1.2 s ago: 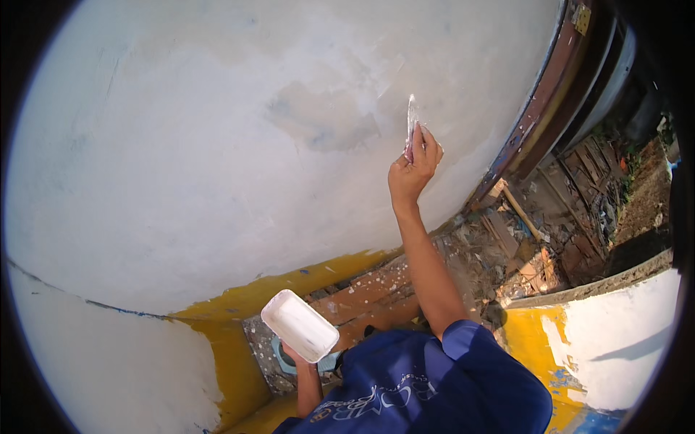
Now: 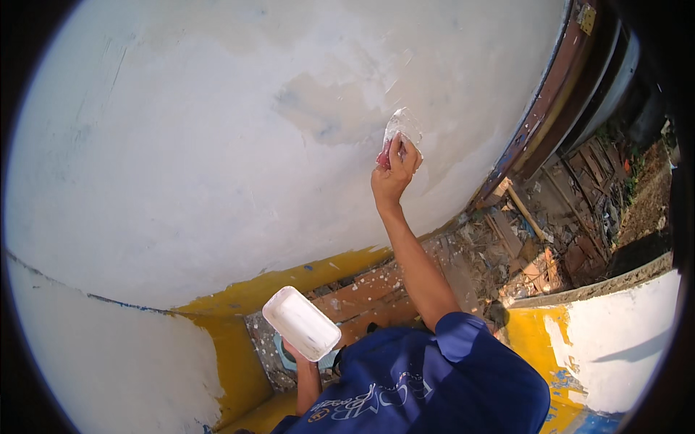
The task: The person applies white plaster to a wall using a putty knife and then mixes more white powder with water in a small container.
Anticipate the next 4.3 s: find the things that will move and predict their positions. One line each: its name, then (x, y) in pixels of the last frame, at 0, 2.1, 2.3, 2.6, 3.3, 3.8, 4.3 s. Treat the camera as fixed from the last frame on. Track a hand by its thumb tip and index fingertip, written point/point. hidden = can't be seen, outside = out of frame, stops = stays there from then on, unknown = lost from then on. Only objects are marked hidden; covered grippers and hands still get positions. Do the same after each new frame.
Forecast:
putty knife with red handle: (397, 136) (425, 80) (399, 93) (381, 123) (391, 100) (382, 90) (332, 136)
right hand: (390, 163)/(395, 140) (429, 105)/(423, 70) (408, 122)/(397, 89) (384, 152)/(376, 119) (401, 128)/(390, 96) (397, 120)/(385, 86) (331, 170)/(324, 135)

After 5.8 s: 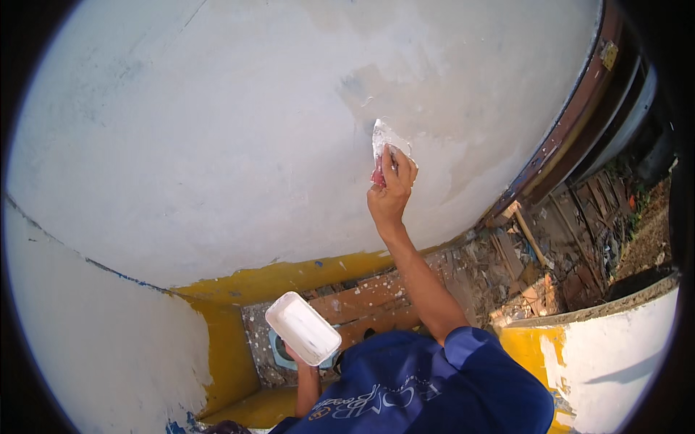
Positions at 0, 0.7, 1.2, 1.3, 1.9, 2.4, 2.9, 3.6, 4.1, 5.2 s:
putty knife with red handle: (386, 151) (370, 177) (324, 187) (349, 169) (425, 96) (390, 140) (455, 94) (501, 60) (536, 92) (514, 66)
white rectangular plaster tray: (303, 328) (299, 331) (301, 330) (300, 329) (300, 326) (300, 325) (304, 318) (316, 321) (327, 319) (338, 320)
left hand: (282, 332)/(294, 314) (279, 336)/(289, 317) (281, 335)/(291, 316) (280, 336)/(290, 316) (280, 332)/(290, 313) (280, 330)/(290, 313) (283, 323)/(294, 307) (297, 325)/(308, 308) (309, 326)/(320, 306) (320, 329)/(328, 308)
right hand: (385, 180)/(384, 147) (373, 200)/(367, 169) (330, 217)/(318, 184) (357, 201)/(347, 163) (423, 124)/(427, 88) (390, 158)/(387, 132) (452, 119)/(457, 85) (499, 75)/(501, 54) (532, 103)/(535, 90) (511, 79)/(511, 57)

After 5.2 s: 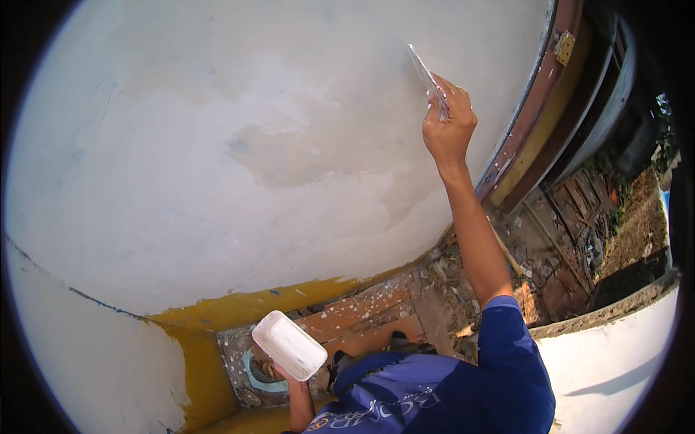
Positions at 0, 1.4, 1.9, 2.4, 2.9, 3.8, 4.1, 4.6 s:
putty knife with red handle: (430, 84) (344, 210) (365, 176) (351, 167) (451, 126) (360, 213) (429, 152) (436, 170)
white rectangular plaster tray: (289, 345) (276, 347) (268, 348) (266, 343) (262, 346) hidden hidden (296, 343)
left hand: (271, 353)/(280, 334) (256, 354)/(270, 334) (249, 352)/(259, 334) stops
right hand: (428, 98)/(424, 74) (353, 222)/(347, 207) (366, 196)/(366, 176) (357, 197)/(344, 172) (445, 148)/(447, 129) (375, 223)/(363, 209) (422, 183)/(423, 162) (431, 186)/(435, 170)

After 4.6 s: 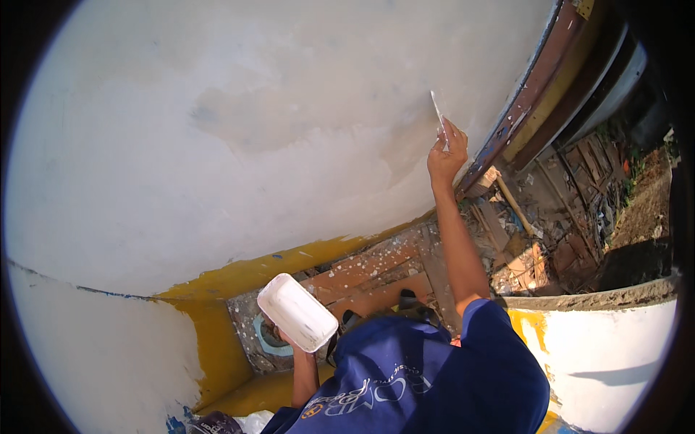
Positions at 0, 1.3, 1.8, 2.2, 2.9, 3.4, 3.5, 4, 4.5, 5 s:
putty knife with red handle: (441, 120) (286, 305) (288, 303) (281, 313) (287, 297) (321, 291) (340, 263) (379, 145) (420, 152) (358, 156)
white rectangular plaster tray: (298, 312) (295, 303) (296, 309) (296, 304) (289, 298) (305, 297) (303, 296) (303, 304) (310, 302) (293, 299)
left hand: (278, 317)/(290, 294) (271, 311)/(281, 290) (274, 312)/(284, 291) (267, 308)/(278, 290) (261, 307)/(274, 283) (277, 303)/(291, 283) (278, 303)/(293, 282) (282, 310)/(298, 287) (286, 304)/(304, 285) (269, 303)/(288, 285)
right hand: (436, 138)/(439, 121) (293, 309)/(291, 300) (291, 312)/(290, 302) (284, 319)/(283, 309) (294, 303)/(287, 292) (332, 296)/(320, 290) (348, 267)/(342, 258) (386, 145)/(385, 140) (420, 160)/(424, 151) (353, 176)/(355, 156)

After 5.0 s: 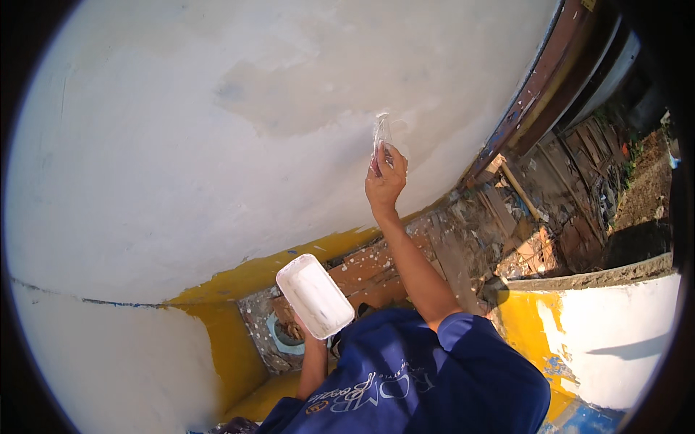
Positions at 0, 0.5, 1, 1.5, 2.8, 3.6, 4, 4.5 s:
putty knife with red handle: (380, 144) (396, 143) (435, 145) (449, 129) (417, 130) (385, 164) (383, 172) (413, 140)
white rectangular plaster tray: (315, 296) (303, 305) (290, 304) (310, 289) (316, 300) (308, 303) (303, 306) (310, 309)
left hand: (290, 302)/(308, 282) (280, 307)/(298, 289) (268, 308)/(288, 288) (285, 297)/(305, 278) (295, 305)/(317, 284) (286, 308)/(307, 289) (284, 310)/(306, 293) (289, 313)/(311, 296)
right hand: (375, 164)/(378, 143) (391, 155)/(395, 140) (430, 152)/(433, 145) (440, 143)/(446, 128) (422, 149)/(420, 126) (392, 173)/(393, 158) (394, 179)/(393, 161) (415, 155)/(417, 136)

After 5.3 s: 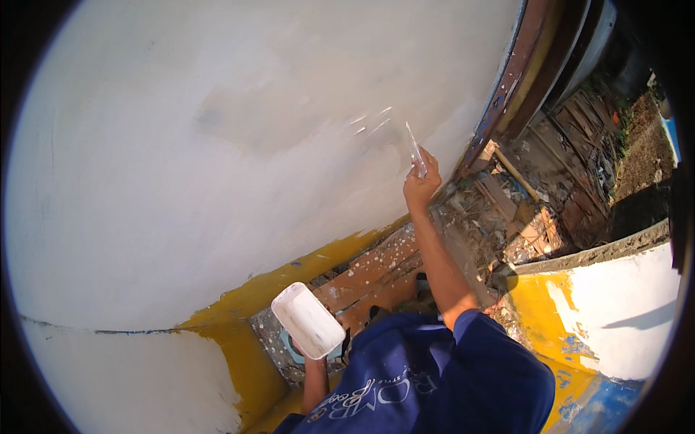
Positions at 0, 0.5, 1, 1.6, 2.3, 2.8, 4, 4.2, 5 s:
putty knife with red handle: (416, 151) (356, 186) (372, 145) (378, 159) (383, 133) (397, 120) (329, 158) (360, 162) (382, 151)
white rectangular plaster tray: (308, 320) (304, 328) (301, 339) (301, 324) (300, 322) (310, 312) (310, 315) (310, 316) (305, 320)
left hand: (291, 330)/(311, 306) (285, 337)/(304, 314) (283, 344)/(297, 324) (284, 332)/(301, 310) (283, 332)/(302, 309) (289, 322)/(302, 302) unknown
right hand: (411, 163)/(412, 148) (364, 197)/(362, 178) (375, 158)/(375, 140) (378, 169)/(376, 150) (372, 157)/(375, 132) (397, 138)/(396, 118) (337, 181)/(331, 152) (363, 174)/(356, 151) (377, 169)/(378, 150)

